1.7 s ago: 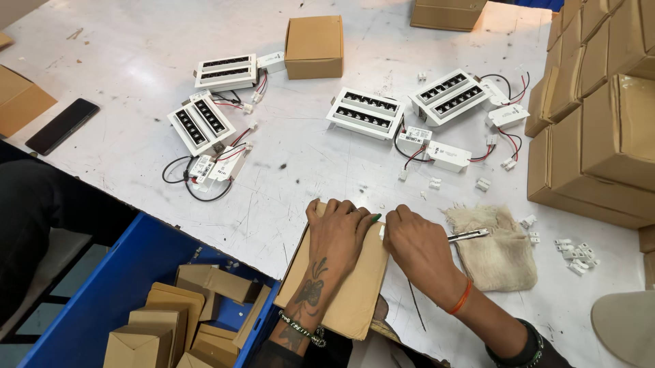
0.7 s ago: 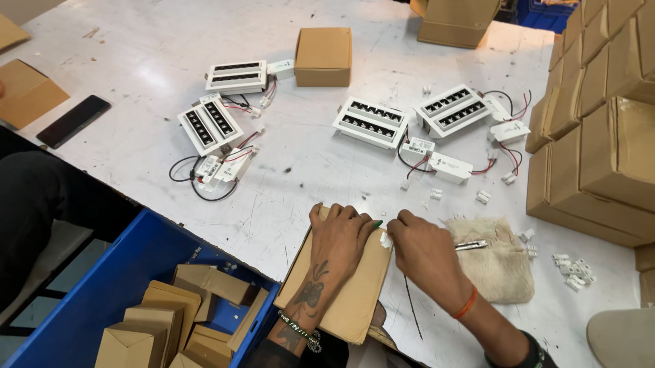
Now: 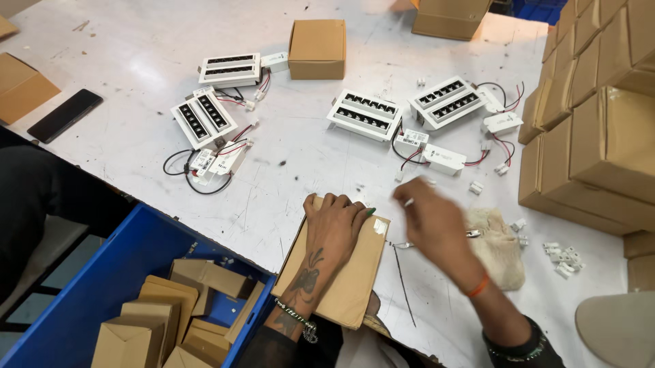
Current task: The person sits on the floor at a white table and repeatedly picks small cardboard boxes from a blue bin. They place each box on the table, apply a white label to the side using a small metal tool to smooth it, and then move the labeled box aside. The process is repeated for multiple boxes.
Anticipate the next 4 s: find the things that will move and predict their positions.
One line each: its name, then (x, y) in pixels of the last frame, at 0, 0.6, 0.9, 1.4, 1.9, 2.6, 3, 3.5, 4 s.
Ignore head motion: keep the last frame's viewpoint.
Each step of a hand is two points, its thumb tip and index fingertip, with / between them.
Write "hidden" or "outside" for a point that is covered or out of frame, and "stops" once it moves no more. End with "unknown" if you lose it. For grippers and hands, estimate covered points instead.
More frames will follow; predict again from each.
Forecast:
right hand: (401, 207)/(395, 200) (385, 224)/(389, 225) (382, 224)/(387, 223) (397, 226)/(382, 220) (384, 231)/(381, 228) (396, 221)/(386, 218) (395, 236)/(381, 232) stops

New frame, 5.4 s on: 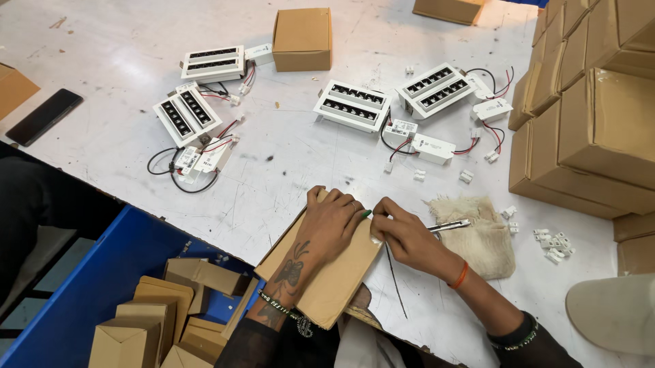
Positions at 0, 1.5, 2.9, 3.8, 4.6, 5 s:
brown cardboard box with white label remnant: (322, 260) (322, 260) (324, 255) (329, 238) (317, 236) (314, 236)
slim metal utility knife: (446, 227) (446, 227) (446, 227) (446, 227) (411, 230) (442, 196)
beige cloth rag: (476, 237) (476, 237) (476, 237) (476, 237) (476, 237) (443, 232)
left hand: (361, 212)/(359, 212) (360, 213)/(360, 212) (204, 69)/(221, 40) (332, 235)/(333, 227) (353, 250)/(341, 213) (343, 226)/(314, 184)
right hand: (384, 232)/(379, 233) (384, 228)/(376, 226) (380, 230)/(376, 224) (395, 231)/(377, 225) (426, 232)/(421, 225) (453, 204)/(448, 192)

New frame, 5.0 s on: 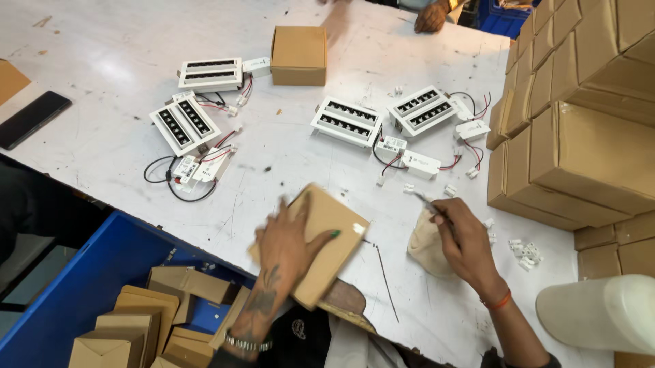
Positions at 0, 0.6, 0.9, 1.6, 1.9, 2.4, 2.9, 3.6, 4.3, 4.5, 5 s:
brown cardboard box with white label remnant: (312, 245) (328, 257) (327, 258) (327, 258) (327, 258) (327, 258) (327, 258) (343, 280) stops
slim metal utility knife: (435, 212) (468, 183) (451, 182) (410, 193) (404, 192) (426, 210) (406, 215) (387, 218) (408, 218) (412, 223) (412, 223)
beige cloth rag: (435, 243) (438, 220) (423, 226) (423, 216) stops
left hand: (338, 236)/(310, 195) (345, 228)/(340, 201) (385, 228)/(382, 197) (398, 220)/(420, 229) (400, 227)/(411, 226) (338, 290)/(354, 240) (331, 171)/(330, 150) (348, 220)/(342, 218) (349, 230)/(359, 215) (347, 233)/(361, 215) (341, 235)/(364, 214)
right hand: (439, 216)/(435, 206) (474, 178)/(467, 170) (471, 172)/(461, 166) (413, 203)/(403, 181) (407, 211)/(401, 187) (426, 212)/(416, 213) (405, 218)/(394, 199) (384, 217)/(383, 220) (386, 214)/(385, 216) (381, 217)/(385, 223) (379, 223)/(384, 223)

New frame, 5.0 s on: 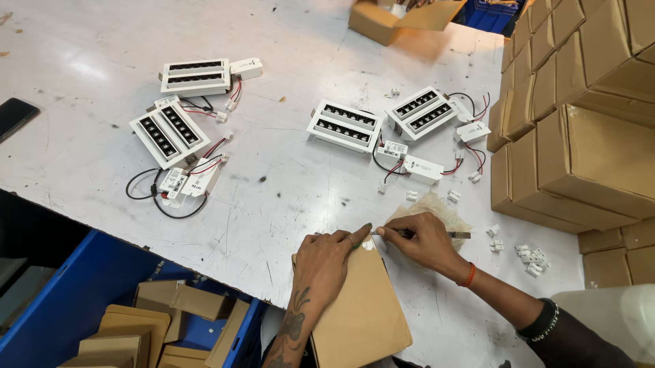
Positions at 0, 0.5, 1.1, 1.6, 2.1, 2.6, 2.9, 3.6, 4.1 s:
slim metal utility knife: (418, 233) (416, 234) (416, 236) (418, 235) (421, 235) (433, 232) stops
left hand: (344, 247)/(366, 224) (347, 242)/(352, 236) (345, 243)/(352, 236) (343, 243)/(351, 236) (342, 242)/(351, 234) (342, 239)/(346, 235) (338, 240)/(343, 236) stops
right hand: (381, 232)/(386, 232) (381, 236)/(387, 243) (380, 234)/(385, 237) (382, 234)/(387, 238) (386, 232)/(390, 238) (383, 240)/(379, 234) (362, 241)/(366, 241) (363, 238)/(368, 239) (358, 240)/(367, 244)

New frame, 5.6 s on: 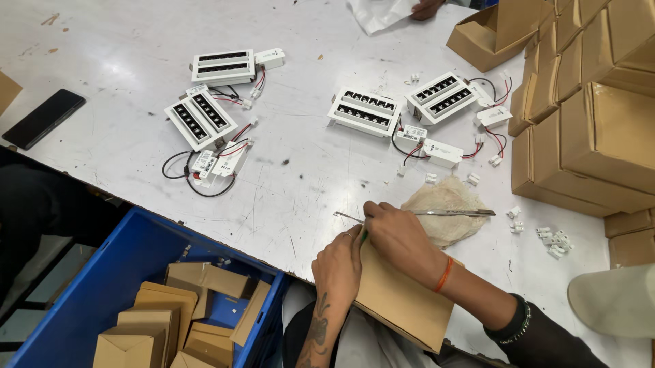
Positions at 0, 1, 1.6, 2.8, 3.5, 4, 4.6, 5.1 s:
brown cardboard box with white label remnant: (399, 288) (398, 283) (398, 279) (398, 281) (398, 281) (396, 282) (390, 279) (387, 283)
left hand: (358, 234)/(360, 227) (357, 234)/(360, 228) (357, 229)/(359, 226) (355, 230)/(357, 227) (353, 232)/(355, 229) (350, 232)/(353, 228) (349, 228)/(349, 221) (368, 223)/(354, 221)
right hand: (376, 233)/(378, 231) (379, 225)/(384, 226) (383, 218)/(383, 215) (376, 226)/(378, 224) (374, 224)/(377, 222) (386, 214)/(384, 212) (389, 216)/(378, 214) (386, 223)/(375, 216)

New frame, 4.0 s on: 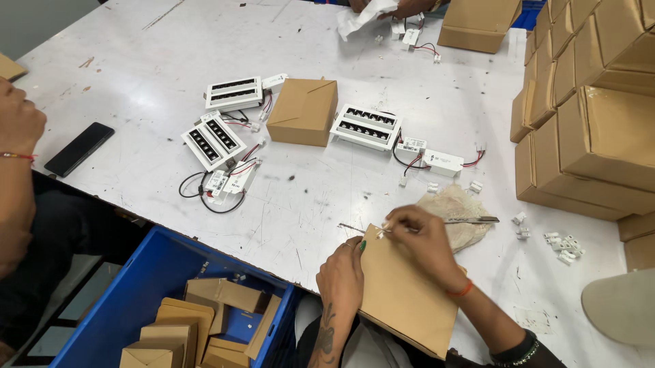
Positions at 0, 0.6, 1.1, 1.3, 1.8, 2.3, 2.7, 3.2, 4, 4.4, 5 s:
brown cardboard box with white label remnant: (404, 292) (399, 290) (395, 294) (395, 295) (397, 293) (397, 293) (390, 296) (391, 298) (391, 296) (388, 298) (387, 299)
left hand: (357, 243)/(360, 240) (356, 239)/(356, 233) (373, 234)/(360, 233) (368, 235)/(362, 232) (366, 235)/(362, 234) (364, 235)/(363, 233) (365, 233)/(366, 231) (365, 233)/(366, 231) (367, 232)/(367, 230) stops
right hand: (391, 224)/(389, 223) (394, 226)/(384, 224) (392, 234)/(380, 227) (392, 234)/(384, 230) (388, 238)/(381, 234) (392, 247)/(384, 238) (390, 236)/(383, 234) (395, 246)/(384, 233) (389, 235)/(389, 230) (403, 224)/(392, 218) (393, 231)/(384, 230)

